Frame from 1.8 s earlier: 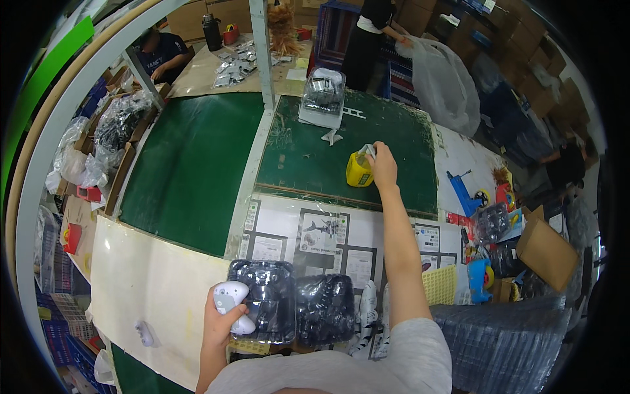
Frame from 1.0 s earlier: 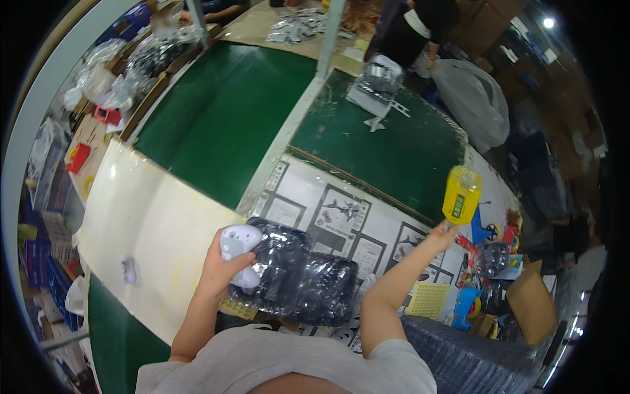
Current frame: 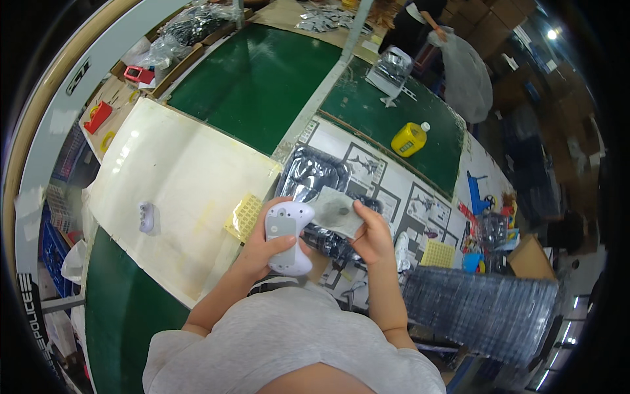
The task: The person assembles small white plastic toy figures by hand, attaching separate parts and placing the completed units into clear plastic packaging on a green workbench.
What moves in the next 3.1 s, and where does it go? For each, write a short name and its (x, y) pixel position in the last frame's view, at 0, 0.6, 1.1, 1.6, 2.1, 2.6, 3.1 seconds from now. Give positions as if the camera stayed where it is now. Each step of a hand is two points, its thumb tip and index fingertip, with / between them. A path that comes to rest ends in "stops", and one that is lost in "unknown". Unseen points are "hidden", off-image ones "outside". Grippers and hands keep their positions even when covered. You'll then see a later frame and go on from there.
grey wiping cloth: (336, 212) (291, 273) (287, 295) (346, 274) (292, 276) (319, 288) (309, 290)
white toy remote controller: (287, 236) (285, 303) (288, 322) (288, 316) (290, 310) (290, 316) (285, 323)
left hand: (294, 241)/(287, 198) (299, 308)/(290, 263) (299, 320)/(294, 277) (293, 327)/(300, 280) (298, 318)/(296, 271) (288, 313)/(310, 283) (285, 325)/(303, 286)
right hand: (358, 203)/(345, 204) (303, 300)/(294, 285) (307, 317)/(292, 309) (368, 287)/(347, 272) (315, 299)/(305, 288) (348, 309)/(328, 298) (316, 322)/(311, 305)

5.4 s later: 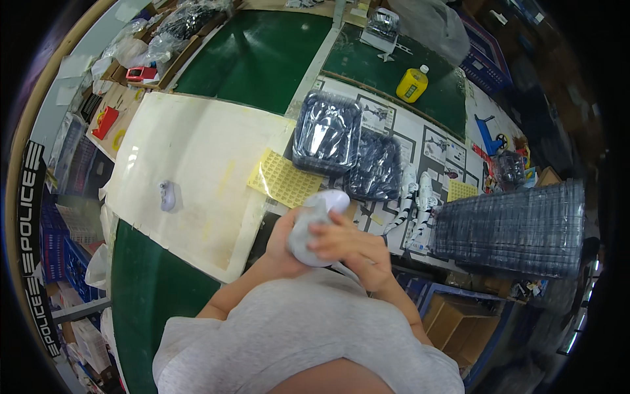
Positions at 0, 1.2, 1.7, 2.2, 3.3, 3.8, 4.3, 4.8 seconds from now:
grey wiping cloth: (307, 236) (294, 196) (316, 256) (317, 234) (343, 191) (351, 173) (356, 164) (362, 209)
white toy remote controller: (325, 212) (325, 227) (251, 213) (233, 213) stops
white toy remote controller: (167, 196) (167, 196) (167, 196) (167, 196) (344, 222) (332, 226) (330, 222) (381, 226)
left hand: (308, 209)/(333, 207) (303, 206)/(337, 209) (253, 202)/(249, 205) (181, 204)/(161, 205) (343, 242)/(338, 220) (332, 244)/(321, 220) (333, 244)/(323, 215) (333, 218)/(351, 212)
right hand: (356, 252)/(327, 248) (340, 178)/(317, 181) (315, 237)/(311, 250) (328, 216)/(321, 222) (371, 199)/(358, 190) (345, 229)/(339, 207) (358, 221)/(346, 198) (384, 222)/(370, 216)

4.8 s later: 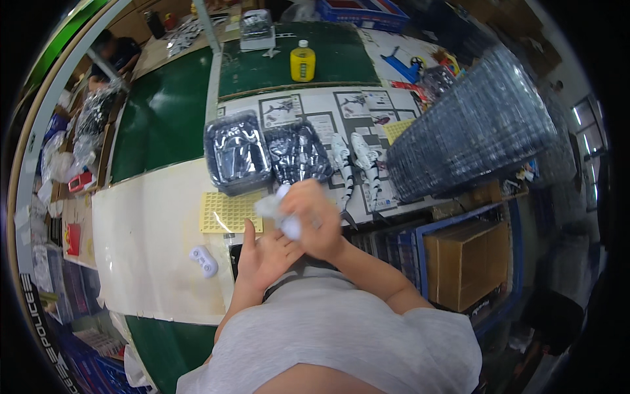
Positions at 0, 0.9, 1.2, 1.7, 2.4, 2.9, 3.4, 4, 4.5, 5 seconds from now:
grey wiping cloth: (271, 208) (224, 246) (216, 245) (236, 235) (242, 220) (184, 255) (189, 259) (281, 251) (214, 231) (284, 230)
white toy remote controller: (289, 215) (263, 219) (255, 230) (262, 225) (246, 241) (211, 223) (240, 224) (215, 247) (252, 252) (213, 274)
left hand: (266, 226)/(284, 212) (239, 227)/(259, 215) (235, 230)/(256, 218) (254, 233)/(275, 226) (235, 231)/(263, 223) (212, 234)/(239, 222) (232, 241)/(253, 222) (202, 240)/(225, 221) (283, 251)/(245, 231) (222, 270)/(210, 275)
right hand: (295, 209)/(285, 210) (271, 269)/(254, 259) (265, 258)/(253, 248) (270, 273)/(258, 262) (303, 226)/(290, 217) (249, 277)/(236, 267) (248, 275)/(234, 265) (310, 207)/(294, 219) (290, 216)/(263, 214) (304, 205)/(298, 211)

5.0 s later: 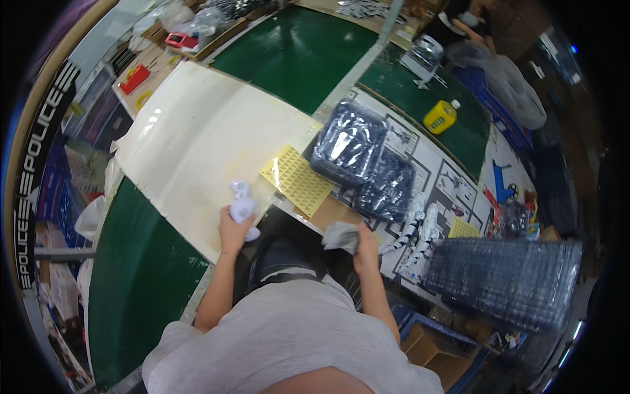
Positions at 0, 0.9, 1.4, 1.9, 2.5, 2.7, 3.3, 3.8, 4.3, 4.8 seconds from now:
grey wiping cloth: (341, 236) (366, 222) stops
white toy remote controller: (243, 215) (222, 204) stops
black and white toy shark: (413, 219) (413, 219) (413, 219) (413, 219) (442, 214) (389, 176) (296, 141) (268, 134) stops
clear plastic moulded tray: (385, 187) (390, 182) (378, 129) (268, 132) (270, 138) stops
clear plastic lid: hidden hidden hidden hidden hidden hidden hidden (353, 142) (352, 143) (327, 81)
left hand: (251, 217)/(236, 211) (310, 211)/(312, 191) (301, 203)/(297, 173) (274, 166)/(268, 144) (358, 236)/(367, 222) (355, 214)/(366, 195) (286, 176)/(293, 174) (256, 160)/(251, 149) (339, 182)/(341, 178) (281, 102)/(285, 106)
right hand: (361, 226)/(352, 226) (365, 211)/(369, 208) (358, 196)/(358, 188) (379, 217)/(377, 216) (414, 243)/(405, 228) (369, 241)/(359, 225) (295, 231)/(291, 206) (275, 149)/(263, 133) (301, 221)/(303, 215) (389, 245)/(386, 247)

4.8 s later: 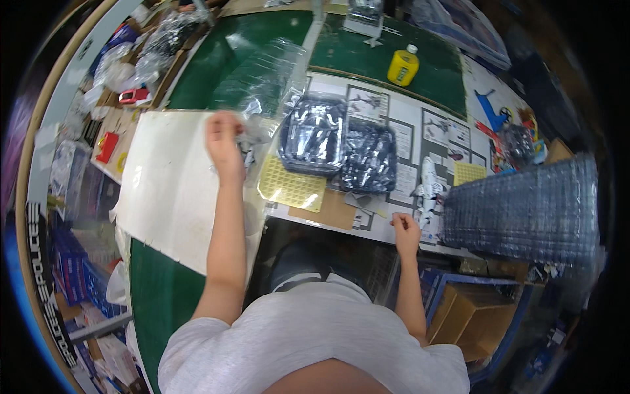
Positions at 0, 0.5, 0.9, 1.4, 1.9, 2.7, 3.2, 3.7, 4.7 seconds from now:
white toy remote controller: (234, 218) (234, 218) (234, 218) (229, 199) (222, 134) (258, 37) stops
black and white toy shark: (246, 150) (246, 150) (246, 150) (246, 150) (227, 162) (257, 57) stops
black and white toy shark: (430, 192) (430, 192) (430, 192) (430, 192) (430, 192) (430, 192) (430, 192) (430, 192) (444, 184)
clear plastic moulded tray: (250, 153) (250, 153) (250, 153) (250, 153) (229, 158) (259, 57) stops
clear plastic lid: (264, 84) (241, 151) (236, 150) (236, 150) (230, 153) (271, 14) stops
clear plastic moulded tray: hidden hidden hidden (366, 155) (366, 155) (369, 159) (369, 142) (373, 147) (234, 173)
left hand: (227, 124)/(233, 126) (211, 177)/(207, 180) (234, 188)/(212, 174) (231, 206)/(228, 190) (237, 188)/(227, 170) (251, 112)/(243, 104) (341, 208)/(341, 200) (347, 202)/(342, 175) (281, 208)/(274, 194)
right hand: (394, 215)/(392, 217) (309, 221)/(310, 219) (299, 228)/(299, 226) (282, 224)/(278, 205) (234, 151)/(231, 126) (351, 198)/(353, 190) (357, 180)/(363, 178) (371, 173)/(372, 169) (433, 219)/(425, 213)

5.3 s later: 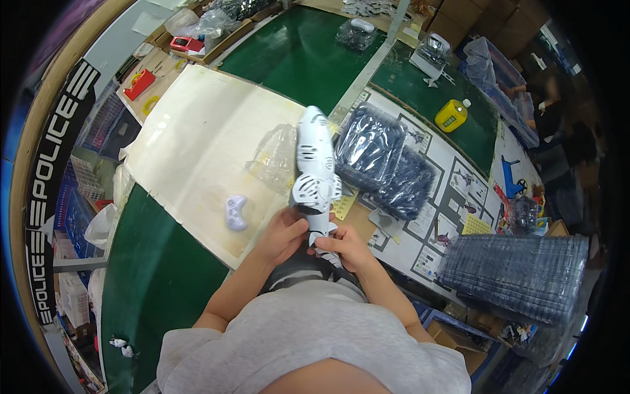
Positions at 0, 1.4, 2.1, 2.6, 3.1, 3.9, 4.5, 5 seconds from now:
white toy remote controller: (235, 213) (235, 213) (235, 213) (235, 213) (238, 205) (276, 118) (308, 79) (334, 54)
black and white toy shark: (316, 169) (277, 149) (277, 149) (277, 149) (277, 149) (267, 153) (294, 99) (321, 69)
clear plastic moulded tray: (276, 158) (276, 158) (276, 158) (276, 158) (276, 158) (271, 150) (298, 97) (325, 68)
clear plastic lid: (370, 146) (369, 144) (371, 133) (279, 149) (281, 150) (272, 148) (300, 95) (326, 66)
left hand: (307, 222)/(319, 200) (363, 183)/(363, 182) (340, 134)/(340, 130) (245, 164)/(246, 164) (246, 198)/(225, 185) (278, 174)/(268, 158) (293, 130)/(294, 114) (312, 154)/(315, 140)
right hand: (316, 245)/(308, 237) (359, 226)/(360, 221) (371, 187)/(386, 167) (363, 198)/(373, 178) (364, 199)/(374, 179) (275, 145)/(274, 122) (305, 217)/(313, 197) (324, 242)/(324, 240)

